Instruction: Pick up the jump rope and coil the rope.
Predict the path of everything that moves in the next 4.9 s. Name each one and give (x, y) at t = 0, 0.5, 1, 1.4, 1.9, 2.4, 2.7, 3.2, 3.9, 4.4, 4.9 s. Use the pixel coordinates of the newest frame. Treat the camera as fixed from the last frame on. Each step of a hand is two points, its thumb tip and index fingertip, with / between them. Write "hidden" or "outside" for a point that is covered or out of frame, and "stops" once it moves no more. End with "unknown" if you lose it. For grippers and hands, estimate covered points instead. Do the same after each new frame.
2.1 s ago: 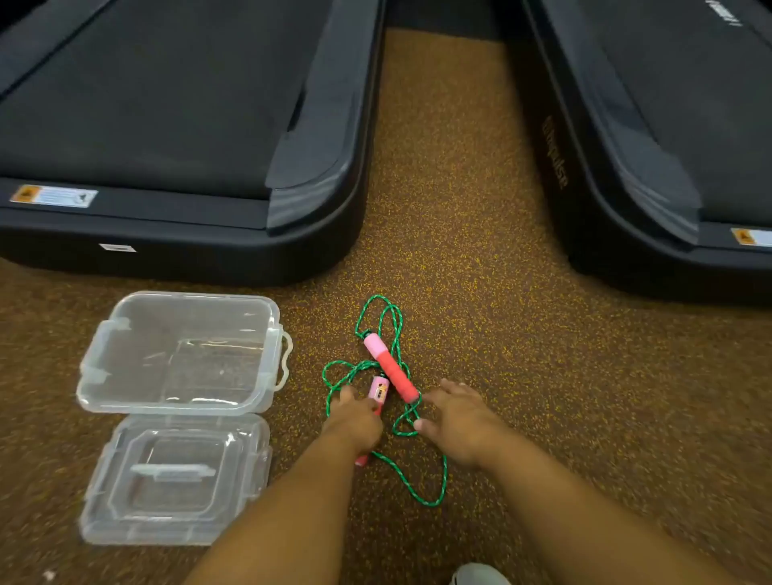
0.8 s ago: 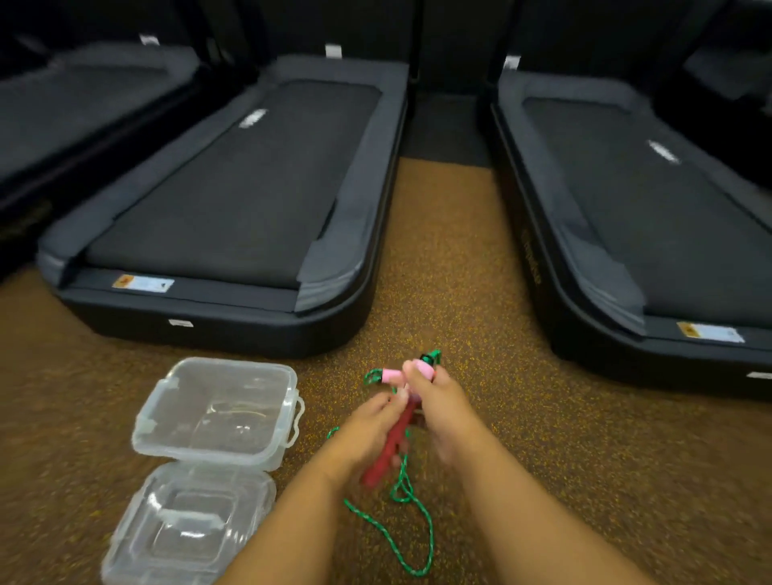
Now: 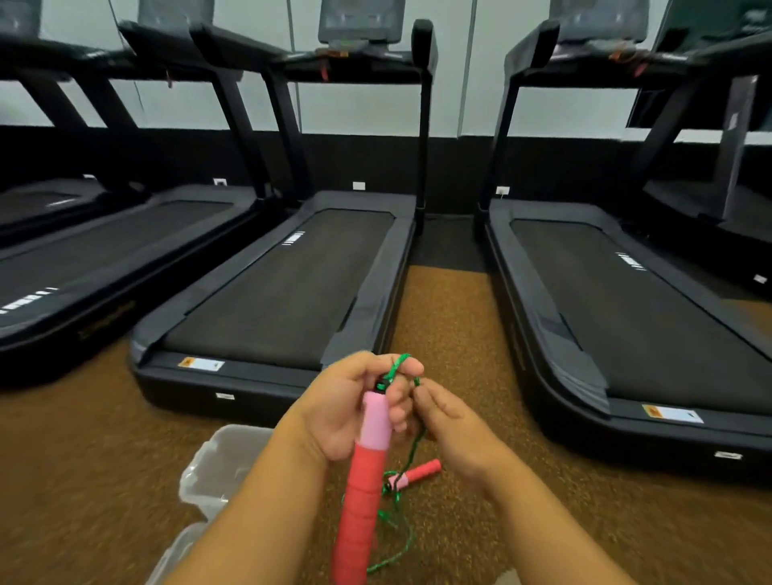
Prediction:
green jump rope with red and pink handles: (376, 434) (404, 478) (417, 495) (393, 460) (359, 421) (358, 467) (365, 464) (378, 457) (325, 377) (332, 362) (343, 383)
left hand: (404, 359)/(423, 374) (428, 352)/(427, 395) (459, 359)/(488, 396) (408, 300)/(454, 346) (371, 284)/(410, 308) (367, 290)/(436, 395) (386, 294)/(439, 402) (370, 276)/(459, 314) (291, 232)/(346, 237) (284, 228)/(334, 225) (351, 262)/(390, 257)
right hand: (409, 385)/(396, 411) (426, 349)/(414, 359) (428, 351)/(404, 350) (422, 374)/(406, 376) (378, 402)/(398, 404) (379, 367)/(388, 360) (406, 326)/(396, 327) (409, 344)/(391, 343) (392, 401)/(388, 407) (397, 378)/(391, 389) (381, 342)/(370, 365)

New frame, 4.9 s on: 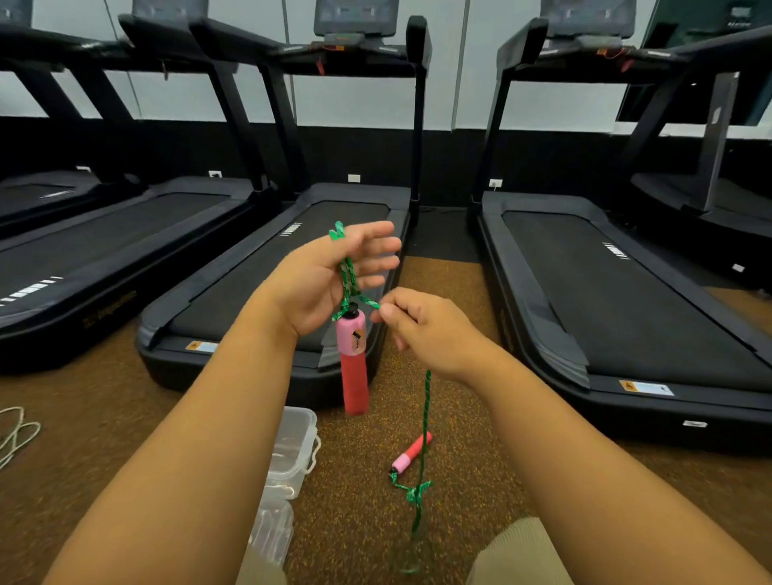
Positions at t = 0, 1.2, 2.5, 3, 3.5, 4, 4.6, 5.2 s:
green jump rope with red and pink handles: (352, 338) (353, 380) (342, 356) (356, 378) (365, 347) (351, 334) (365, 364) (366, 373)
left hand: (358, 238)/(390, 234) (352, 238)/(419, 323) (330, 231)/(391, 273) (363, 246)/(416, 328) (359, 206)/(428, 273) (315, 206)/(391, 242) (352, 233)/(412, 308) (364, 237)/(435, 298)
right hand: (383, 304)/(374, 323) (381, 271)/(385, 273) (366, 336)/(372, 338) (391, 272)/(394, 274) (407, 261)/(392, 266) (372, 326)/(382, 336) (368, 312)/(379, 303) (407, 256)/(403, 255)

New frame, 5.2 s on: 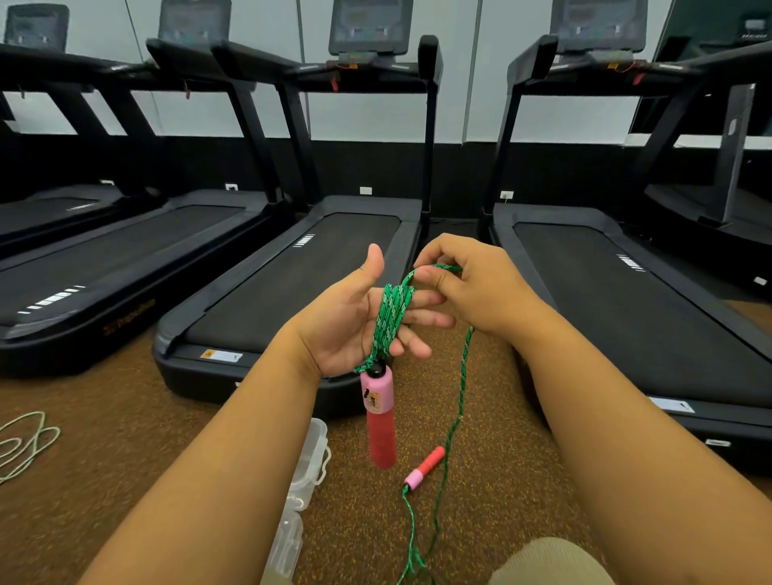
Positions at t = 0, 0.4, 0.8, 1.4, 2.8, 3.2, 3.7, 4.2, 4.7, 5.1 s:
green jump rope with red and pink handles: (379, 384) (375, 383) (368, 348) (358, 322) (383, 361) (392, 346) (374, 364) (378, 385) (391, 371) (379, 346)
left hand: (377, 251)/(447, 311) (377, 245)/(457, 313) (351, 211)/(433, 258) (304, 192)/(382, 216) (420, 294)/(447, 283) (399, 243)/(430, 250) (367, 250)/(431, 300) (385, 259)/(448, 337) (414, 281)/(447, 294) (379, 242)/(427, 258)
right hand: (419, 268)/(415, 268) (431, 270)/(418, 279) (411, 293)/(398, 311) (393, 339)/(397, 344) (423, 294)/(411, 291) (405, 313)/(404, 316) (391, 350)/(393, 347) (414, 288)/(409, 285) (421, 309)/(400, 296) (396, 334)/(392, 333)

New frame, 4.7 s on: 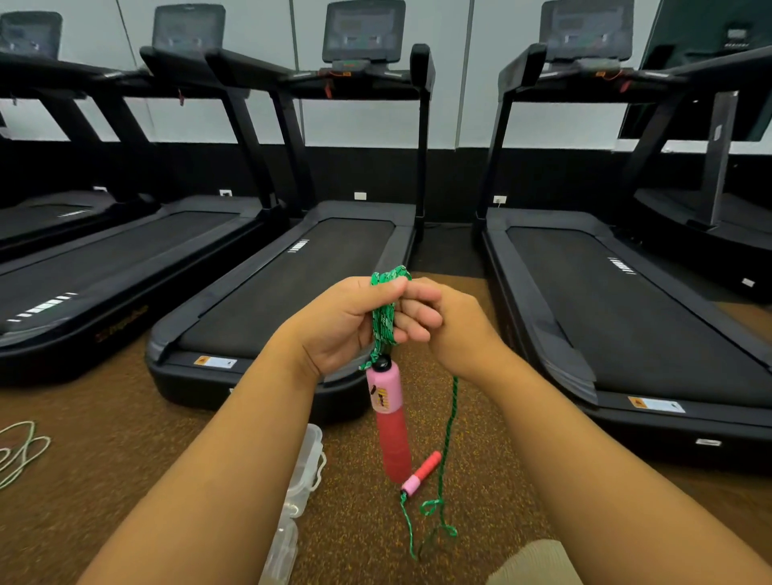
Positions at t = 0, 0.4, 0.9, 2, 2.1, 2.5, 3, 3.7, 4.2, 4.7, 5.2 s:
green jump rope with red and pink handles: (384, 374) (371, 349) (368, 363) (367, 345) (361, 338) (367, 333) (368, 360) (371, 358) (370, 326) (373, 352) (367, 347)
left hand: (405, 284)/(438, 297) (370, 246)/(418, 261) (373, 258)/(421, 299) (381, 242)/(430, 267) (373, 234)/(423, 256) (351, 226)/(408, 257) (376, 258)/(411, 326) (405, 268)/(435, 312) (378, 242)/(414, 240) (378, 263)/(415, 282) (371, 250)/(417, 307)
right hand: (412, 312)/(392, 300) (388, 337)/(384, 336) (376, 341)/(387, 338) (410, 298)/(393, 284) (403, 303)/(389, 299) (382, 335)/(394, 344) (379, 316)/(389, 312) (414, 249)/(407, 254) (392, 327)/(388, 334) (376, 321)/(387, 317) (392, 255)/(390, 251)

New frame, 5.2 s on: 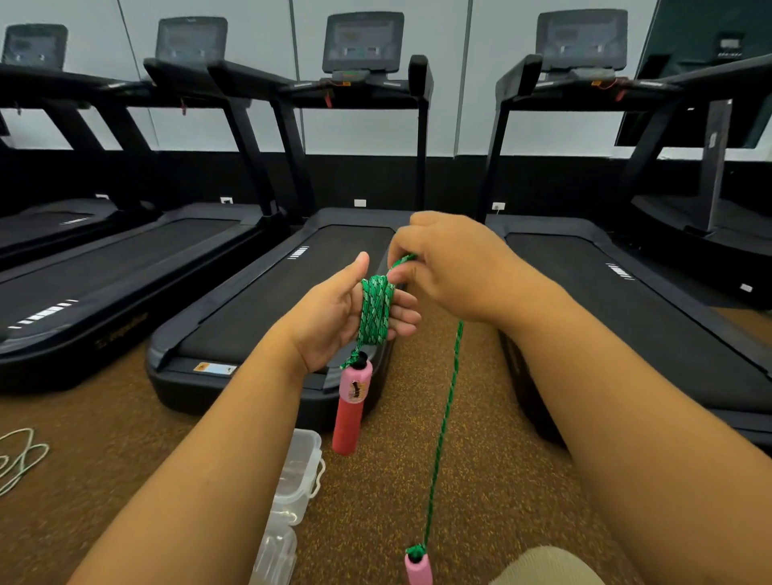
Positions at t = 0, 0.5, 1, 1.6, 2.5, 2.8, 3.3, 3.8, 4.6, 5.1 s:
green jump rope with red and pink handles: (364, 352) (370, 342) (373, 320) (363, 318) (370, 342) (369, 336) (379, 333) (386, 317) (366, 296) (378, 299)
left hand: (369, 257)/(414, 313) (374, 240)/(432, 304) (349, 220)/(416, 251) (354, 227)/(401, 261) (384, 250)/(420, 304) (390, 252)/(421, 311) (414, 278)/(436, 303) (412, 281)/(435, 258) (364, 237)/(396, 237) (391, 229)/(419, 265)
right hand: (389, 262)/(387, 258) (404, 254)/(397, 263) (391, 304)/(385, 302) (374, 318)/(388, 324) (392, 284)/(390, 284) (407, 255)/(394, 257) (414, 255)/(387, 252) (410, 303)/(397, 307) (377, 312)/(384, 311) (396, 264)/(388, 254)

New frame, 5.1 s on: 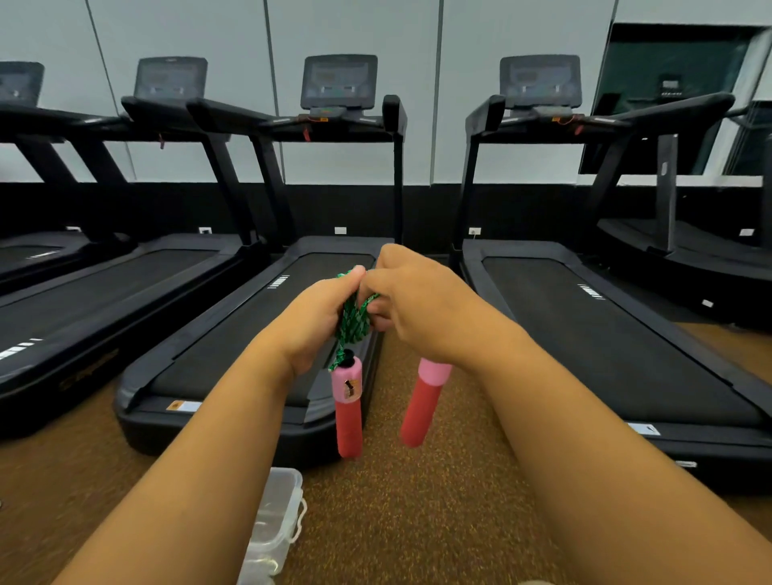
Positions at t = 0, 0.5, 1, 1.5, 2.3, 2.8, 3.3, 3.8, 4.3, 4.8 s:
green jump rope with red and pink handles: (351, 338) (359, 336) (361, 336) (365, 343) (357, 363) (349, 365) (353, 370) (370, 387) (373, 369) (352, 390)
left hand: (362, 269)/(391, 302) (390, 287)/(400, 316) (400, 294)/(408, 319) (388, 290)/(411, 321) (384, 285)/(372, 333) (359, 296)/(382, 361) (373, 294)/(390, 364) (394, 369)/(397, 357) (374, 350)/(384, 316) (335, 371)/(349, 343)
right hand: (367, 302)/(360, 293) (390, 273)/(376, 274) (390, 273)/(383, 273) (392, 302)/(373, 305) (385, 311)/(367, 335) (373, 339)/(359, 355) (375, 348)/(358, 348) (378, 346)/(378, 349) (378, 336)/(378, 335) (357, 375)/(354, 366)

